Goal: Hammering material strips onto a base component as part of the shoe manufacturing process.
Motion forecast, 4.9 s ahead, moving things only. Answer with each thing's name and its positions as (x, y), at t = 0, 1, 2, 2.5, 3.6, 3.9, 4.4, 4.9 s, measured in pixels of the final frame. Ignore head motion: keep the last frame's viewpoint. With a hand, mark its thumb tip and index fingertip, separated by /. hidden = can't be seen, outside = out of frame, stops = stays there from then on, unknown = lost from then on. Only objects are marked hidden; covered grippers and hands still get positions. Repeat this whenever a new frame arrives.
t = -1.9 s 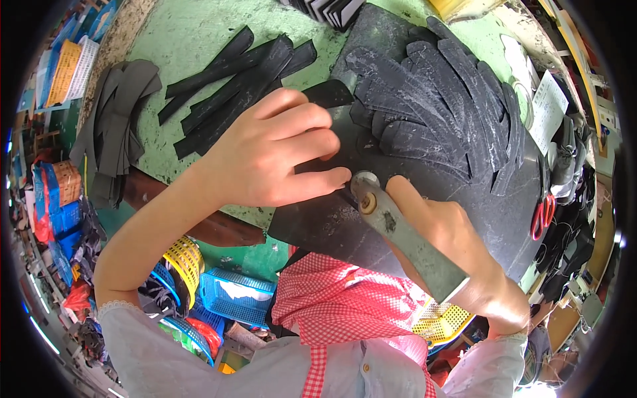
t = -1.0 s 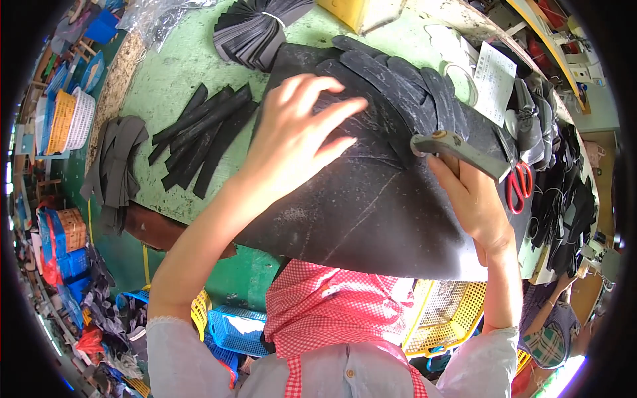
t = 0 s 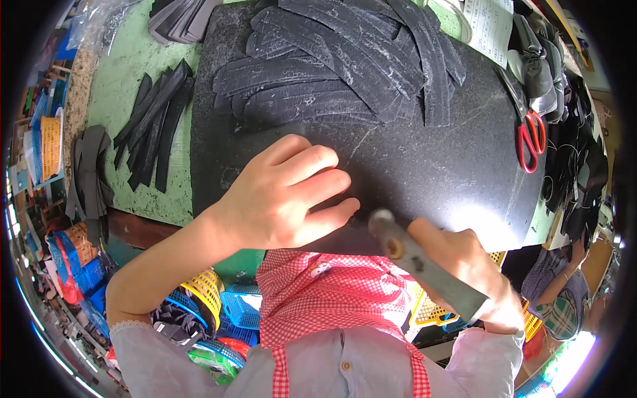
metal hammer with wooden handle: (423, 264) (388, 237) (313, 222) (296, 207) (279, 185) (275, 195) (272, 214) (300, 159)
black material strip: (338, 207) (326, 202) (305, 195) (300, 192) (312, 186) (313, 191) (312, 204) (348, 179)
left hand: (331, 213)/(350, 207) (285, 201)/(302, 189) (241, 189)/(242, 177) (236, 193)/(233, 178) (239, 204)/(231, 193) (239, 207)/(230, 197) (251, 219)/(243, 208) (330, 225)/(317, 197)
right hand: (402, 264)/(414, 246) (373, 239)/(375, 218) (307, 215)/(299, 189) (290, 203)/(278, 182) (270, 202)/(259, 173) (262, 197)/(249, 177) (265, 206)/(254, 185) (283, 180)/(281, 165)

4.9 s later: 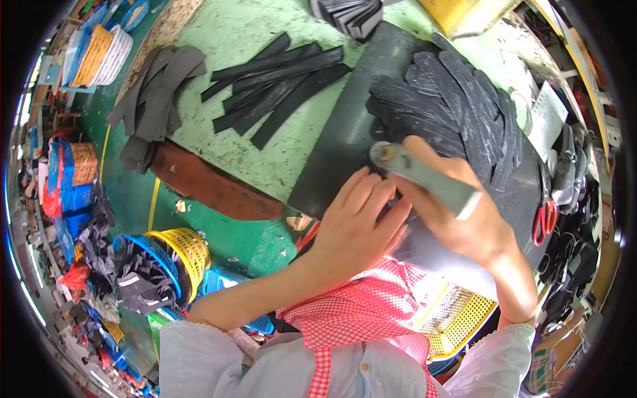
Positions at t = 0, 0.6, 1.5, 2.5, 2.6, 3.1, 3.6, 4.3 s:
metal hammer with wooden handle: (422, 177) (454, 290) (459, 263) (459, 226) (451, 228) (430, 229) (405, 228) (398, 167)
black material strip: (393, 207) (409, 229) (417, 218) (405, 186) (393, 195) (375, 192) (348, 182) (386, 214)
left hand: (398, 236)/(401, 211) (390, 237)/(417, 229) (408, 225)/(425, 216) (397, 208)/(388, 201) (392, 204)/(381, 195) (357, 196)/(363, 187) (336, 185)/(347, 176) (380, 238)/(402, 224)
right hand: (402, 187)/(404, 176) (440, 285)/(448, 270) (456, 253)/(468, 242) (440, 227)/(435, 218) (438, 225)/(435, 219) (410, 227)/(421, 219) (395, 221)/(403, 205) (381, 182)/(385, 171)

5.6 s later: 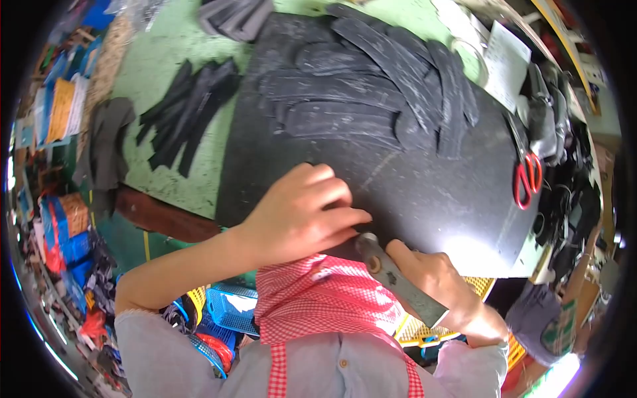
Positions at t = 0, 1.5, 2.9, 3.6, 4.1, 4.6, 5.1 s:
metal hammer with wooden handle: (398, 281) (386, 252) (326, 218) (292, 229) (290, 228) (356, 247) (353, 232)
black material strip: (350, 221) (313, 218) (266, 206) (255, 213) (258, 219) (297, 220) (298, 221)
left hand: (345, 232)/(363, 218) (299, 219)/(311, 208) (251, 208)/(253, 198) (241, 208)/(239, 194) (242, 214)/(239, 204) (285, 207)/(284, 193) (279, 214)/(283, 205)
right hand: (394, 276)/(394, 262) (374, 248)/(374, 230) (311, 218)/(302, 197) (284, 218)/(278, 200) (283, 220)/(274, 195) (335, 254)/(341, 227) (329, 241)/(334, 214)

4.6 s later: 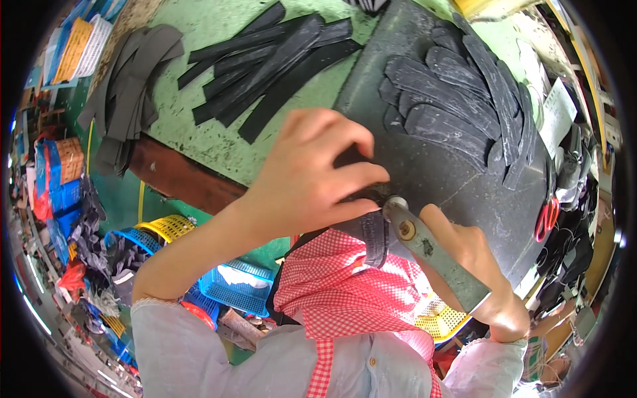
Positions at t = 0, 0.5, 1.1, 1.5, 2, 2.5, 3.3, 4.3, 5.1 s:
metal hammer with wooden handle: (434, 254) (435, 240) (418, 238) (487, 216) (475, 270) (448, 281) (456, 271) (449, 260) (425, 229)
black material strip: (374, 217) (374, 219) (372, 237) (425, 216) (412, 203) (413, 217) (406, 197) (395, 184) (350, 143)
left hand: (359, 200)/(369, 187) (348, 206)/(363, 199) (355, 263)/(377, 238) (389, 256)/(408, 244) (400, 210)/(418, 189) (397, 222)/(422, 205) (399, 215)/(424, 212) (381, 199)/(402, 193) (339, 166)/(356, 155)
right hand: (410, 258)/(423, 232) (408, 245)/(420, 219) (406, 235)/(406, 214) (450, 223)/(452, 203) (448, 266)/(465, 259) (436, 269)/(445, 259) (443, 269)/(454, 253) (444, 251)/(452, 231) (422, 219)/(423, 198)

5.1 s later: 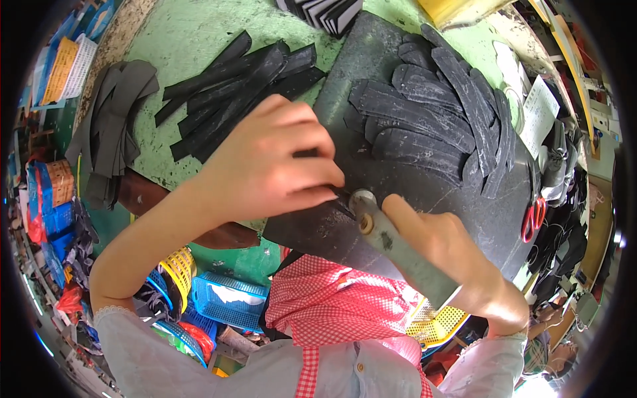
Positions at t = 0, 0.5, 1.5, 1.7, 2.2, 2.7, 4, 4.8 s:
metal hammer with wooden handle: (400, 249) (374, 231) (527, 203) (520, 189) (478, 265) (450, 295) (441, 263) (420, 239)
black material strip: (323, 169) (306, 161) (234, 58) stops
black material strip: (472, 101) (472, 101) (472, 101) (472, 101) (400, 235) (404, 233) (379, 218) (346, 207)
left hand: (315, 191)/(329, 181) (296, 176)/(307, 166) (285, 119)/(318, 81) (445, 128)/(480, 110) (379, 237)/(405, 223) (385, 242)/(409, 240) (351, 215)/(370, 208) (320, 200)/(336, 192)
right hand: (397, 239)/(396, 219) (368, 230)/(370, 195) (499, 198)/(496, 179) (499, 191)/(497, 178) (459, 267)/(465, 248) (436, 286)/(445, 278) (420, 260)/(429, 241) (400, 237)/(405, 218)

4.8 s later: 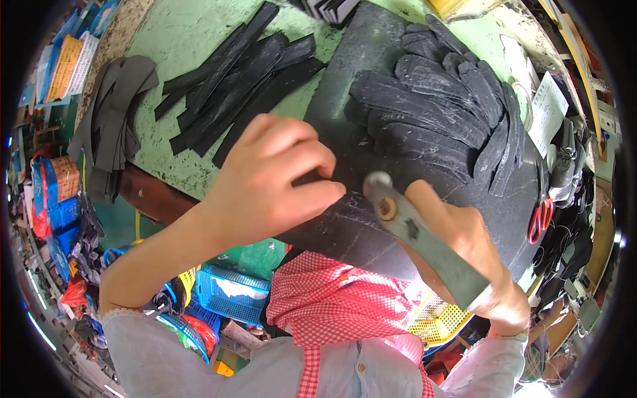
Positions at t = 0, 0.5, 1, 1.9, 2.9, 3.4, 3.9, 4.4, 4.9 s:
metal hammer with wooden handle: (423, 239) (402, 214) (380, 223) (417, 241) (387, 218) (475, 261) (452, 289) (436, 294) (430, 278)
black material strip: (346, 204) (321, 200) (309, 204) (351, 230) (358, 242) (395, 223) (398, 222) (400, 213) (387, 203)
left hand: (321, 196)/(336, 188) (301, 190)/(311, 180) (295, 194)/(304, 180) (331, 198)/(339, 189) (340, 259)/(357, 234) (375, 226)/(391, 214) (386, 242)/(403, 238) (383, 235)/(399, 231) (365, 218)/(384, 214)
right hand: (402, 236)/(407, 216) (380, 224)/(378, 199) (365, 233)/(363, 193) (390, 238)/(404, 228) (375, 228)/(377, 203) (446, 261)/(458, 256) (438, 287)/(448, 271) (427, 286)/(436, 268) (423, 271)/(431, 256)

